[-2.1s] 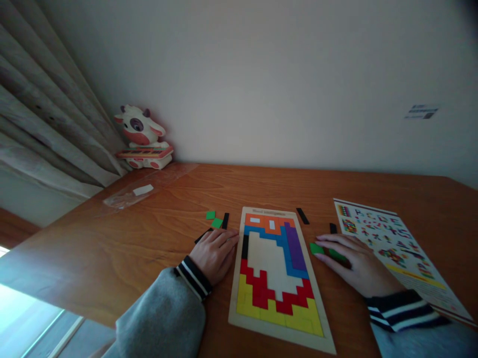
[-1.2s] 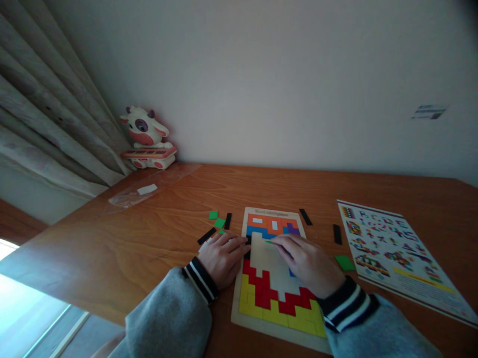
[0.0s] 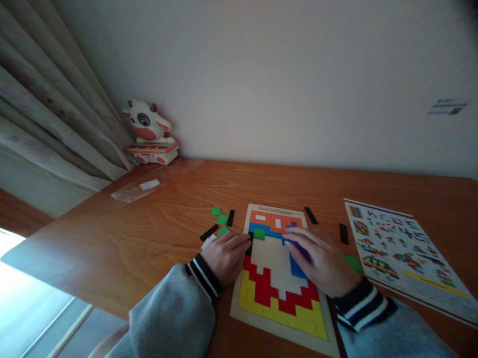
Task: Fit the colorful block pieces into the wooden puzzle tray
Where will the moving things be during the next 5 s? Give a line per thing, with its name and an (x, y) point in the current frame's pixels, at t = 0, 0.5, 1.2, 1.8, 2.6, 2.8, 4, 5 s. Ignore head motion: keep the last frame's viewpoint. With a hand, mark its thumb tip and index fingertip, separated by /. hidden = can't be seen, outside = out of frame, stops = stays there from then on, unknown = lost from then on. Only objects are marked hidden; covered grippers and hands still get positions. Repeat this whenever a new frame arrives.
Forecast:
black bar block: (311, 215) (311, 215) (311, 215) (318, 228) (322, 241) stops
black bar block: (344, 234) (344, 234) (332, 228) (334, 235) (342, 256) (343, 259) (337, 246) (330, 246)
black bar block: (231, 218) (231, 218) (232, 216) (232, 224) hidden hidden (230, 233) (234, 228)
left hand: (243, 253)/(254, 245) (221, 236)/(227, 224) (225, 235)/(233, 223) (232, 239)/(236, 231) (228, 238)/(236, 226) (228, 238)/(234, 228) (230, 237)/(236, 227) (217, 240)/(223, 228)
right hand: (291, 245)/(284, 237) (341, 254)/(338, 241) (324, 248)/(320, 231) (327, 252)/(319, 245) (330, 257)/(323, 239) (340, 267)/(327, 242) (339, 251)/(328, 241) (351, 273)/(350, 266)

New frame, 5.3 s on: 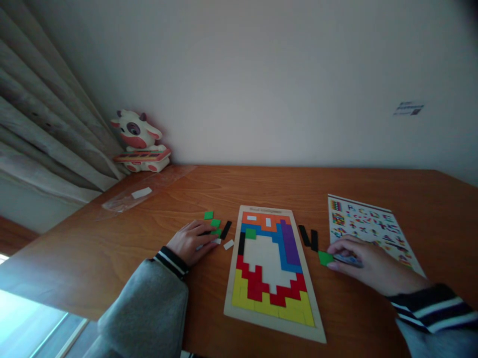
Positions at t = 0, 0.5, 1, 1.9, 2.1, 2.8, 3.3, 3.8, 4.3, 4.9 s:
green square block: (326, 258) (333, 256) (294, 242) (248, 247) (246, 245) (246, 242) (249, 246) stops
small white block: hidden hidden hidden hidden hidden hidden (200, 245) (200, 242) (229, 240) (254, 251)
left hand: (214, 243)/(218, 238) (217, 243)/(221, 238) (220, 244)/(226, 240) (214, 242)/(219, 236) (215, 243)/(220, 237) (216, 244)/(221, 238) (205, 245)/(211, 235) (202, 241)/(211, 233) (233, 244)/(232, 237) (243, 244)/(246, 243)
right hand: (329, 260)/(329, 258) (336, 260)/(338, 258) (300, 244)/(300, 245) (259, 251)/(248, 243) (257, 254)/(248, 249) (255, 260)/(246, 249) (285, 252)/(279, 248) (299, 255)/(291, 253) (277, 257)/(270, 251) (256, 255)/(255, 250)

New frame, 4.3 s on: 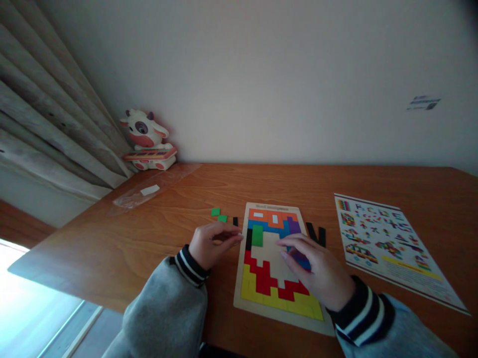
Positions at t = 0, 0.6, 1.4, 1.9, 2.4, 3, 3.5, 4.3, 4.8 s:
wooden puzzle tray: (279, 258) (279, 258) (279, 258) (279, 258) (279, 258) (279, 258) (285, 255) (281, 242) (297, 248)
small white block: (239, 235) (263, 244) (265, 242) (258, 261) (267, 263) stops
left hand: (241, 239)/(240, 233) (250, 239)/(254, 239) (229, 230)/(232, 226) (220, 237)/(223, 232) (223, 238)/(228, 232) (238, 242)/(243, 229) (240, 245)/(249, 234) (240, 242)/(249, 227) (252, 244)/(256, 225)
right hand: (285, 252)/(278, 247) (263, 251)/(262, 246) (270, 245)/(265, 245) (268, 262)/(259, 258) (324, 239)/(316, 233) (310, 252)/(304, 240) (318, 249)/(311, 241) (318, 237)/(311, 230) (336, 249)/(334, 237)

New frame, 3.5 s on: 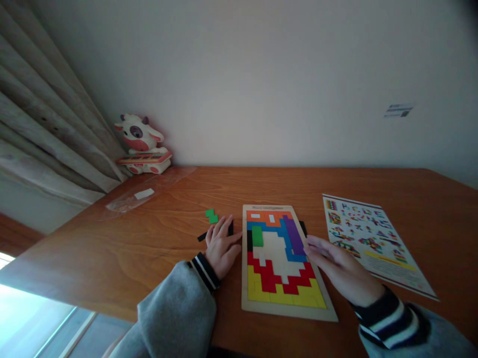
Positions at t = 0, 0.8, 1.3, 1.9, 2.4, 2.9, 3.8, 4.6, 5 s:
wooden puzzle tray: (278, 254) (274, 242) (289, 247) (382, 251) hidden hidden (280, 253) stops
black bar block: (303, 228) hidden hidden (306, 227) (258, 213) (229, 208) stops
black bar block: hidden hidden hidden (324, 254) (272, 242) (233, 234) stops
small white block: (231, 241) (231, 241) (231, 241) (231, 241) hidden hidden (208, 235) hidden hidden
left hand: (235, 246)/(244, 235) (235, 243)/(243, 228) (246, 244)/(250, 225) (325, 272)/(326, 245) (283, 248)/(280, 225) (236, 243)/(236, 223) (210, 242)/(212, 225) (221, 239)/(227, 229) (221, 239)/(228, 229)
right hand: (307, 246)/(301, 240) (307, 235)/(302, 229) (324, 246)/(322, 235) (443, 265)/(416, 248) unknown

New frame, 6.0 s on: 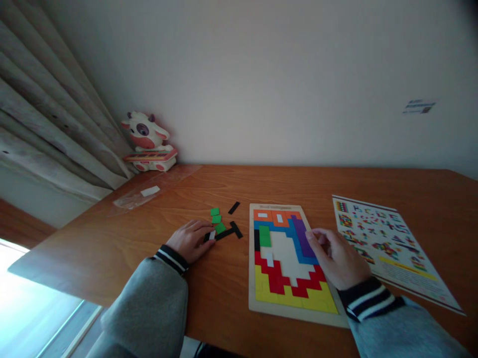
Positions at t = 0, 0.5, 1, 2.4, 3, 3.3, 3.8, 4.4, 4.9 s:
small white block: (212, 236) (214, 235) (214, 235) (269, 258) (268, 256) (262, 252) stops
left hand: (213, 239)/(215, 231) (216, 238)/(220, 229) (213, 239)/(219, 233) (269, 262)/(271, 259) (271, 269)/(274, 263) (248, 251)/(254, 246) (238, 254)/(246, 242) (263, 258)/(271, 246) (235, 245)/(241, 234)
right hand: (309, 236)/(313, 236) (311, 237)/(313, 238) (313, 239)/(314, 239) (312, 239)/(314, 237) (312, 239)/(314, 238) (313, 239)/(314, 238) (311, 240)/(313, 237) (284, 277)/(273, 269) (288, 268)/(278, 262)

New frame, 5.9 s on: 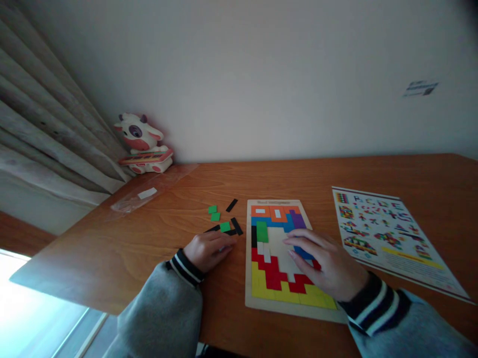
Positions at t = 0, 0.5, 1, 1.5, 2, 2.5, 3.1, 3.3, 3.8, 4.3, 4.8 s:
small white block: (230, 245) (230, 245) (242, 247) (274, 247) (282, 240) (270, 244) stops
left hand: (230, 247)/(236, 244) (231, 247)/(237, 243) (245, 254)/(248, 248) (269, 254)/(266, 248) (266, 260)/(269, 251) (263, 260)/(265, 254) (266, 264)/(270, 253) (266, 263)/(271, 255) (264, 261)/(270, 256) (263, 260)/(270, 255) (239, 238)/(245, 229)
right hand: (294, 252)/(285, 244) (293, 251)/(284, 245) (280, 255)/(272, 250) (284, 250)/(279, 247) (283, 243)/(280, 241) (274, 245)/(269, 243) (300, 241)/(293, 236) (299, 253)/(289, 246) (299, 253)/(290, 248) (305, 255)/(297, 248) (310, 255)/(303, 247)

